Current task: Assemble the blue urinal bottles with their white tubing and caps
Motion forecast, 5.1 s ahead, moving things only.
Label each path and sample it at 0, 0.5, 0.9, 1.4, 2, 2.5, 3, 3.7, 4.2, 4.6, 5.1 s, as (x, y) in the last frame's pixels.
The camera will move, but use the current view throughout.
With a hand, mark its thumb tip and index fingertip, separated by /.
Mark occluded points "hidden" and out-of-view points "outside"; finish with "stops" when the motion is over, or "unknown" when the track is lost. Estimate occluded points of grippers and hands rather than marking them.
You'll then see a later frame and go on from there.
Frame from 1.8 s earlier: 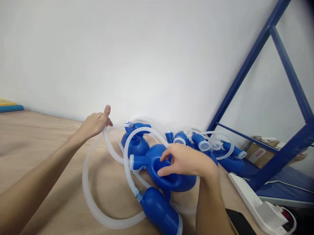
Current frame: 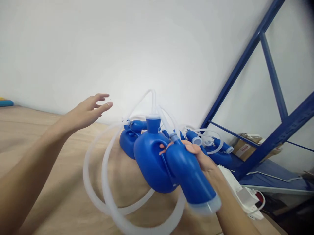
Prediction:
blue urinal bottle with handle: (155, 161) (135, 162) (121, 163) (162, 158) (170, 152) (169, 140) (167, 131) (172, 151) (168, 163) (180, 159) (188, 145)
blue funnel cup with white cap: (190, 175) (142, 140) (119, 140) (66, 111) (89, 119) (98, 141) (97, 144) (91, 128) (87, 118) (86, 115) (75, 108)
white corrugated tubing: (118, 217) (81, 184) (73, 186) (120, 200) (135, 179) (138, 167) (142, 156) (138, 162) (132, 171) (151, 153) (153, 94)
left hand: (113, 100)/(110, 97) (131, 135)/(135, 119) (128, 137)/(129, 111) (75, 106)/(78, 95) (90, 111)/(90, 110) (104, 125)/(105, 136) (100, 123)/(106, 136) unknown

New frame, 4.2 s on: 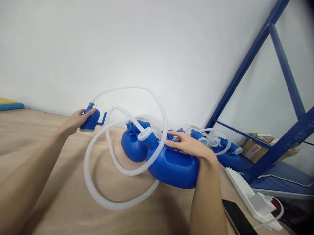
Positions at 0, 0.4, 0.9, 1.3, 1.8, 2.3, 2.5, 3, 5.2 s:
blue urinal bottle with handle: (172, 164) (185, 160) (193, 146) (180, 141) (182, 143) (188, 146) (187, 146) (185, 146) (143, 139)
blue funnel cup with white cap: (90, 119) (89, 116) (79, 109) (89, 105) (108, 139) (105, 130) (107, 131) (110, 136) hidden
white corrugated tubing: (135, 172) (154, 154) (155, 93) (155, 68) (136, 144) (132, 162) (131, 161) (130, 161) (131, 192)
left hand: (96, 108)/(93, 113) (92, 105)/(88, 108) (77, 101)/(71, 100) (89, 100)/(79, 91) (120, 140)/(120, 134) (114, 133)/(115, 131) (113, 134)/(116, 130) (113, 127)/(115, 124) unknown
right hand: (163, 144)/(159, 134) (181, 136)/(179, 128) (204, 124)/(199, 122) (190, 120)/(186, 119) (196, 122)/(189, 120) (201, 124)/(195, 121) (199, 125)/(193, 120) (197, 125)/(191, 121) (152, 135)/(156, 115)

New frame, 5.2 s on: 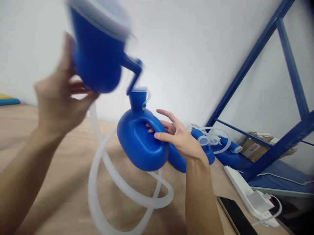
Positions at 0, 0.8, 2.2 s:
blue urinal bottle with handle: (142, 137) (146, 129) (75, 122)
blue funnel cup with white cap: hidden (142, 101) (96, 51)
white corrugated tubing: (130, 193) (145, 209) (42, 141)
right hand: (153, 132)/(157, 111) (141, 123)/(158, 126) (27, 177)/(57, 131)

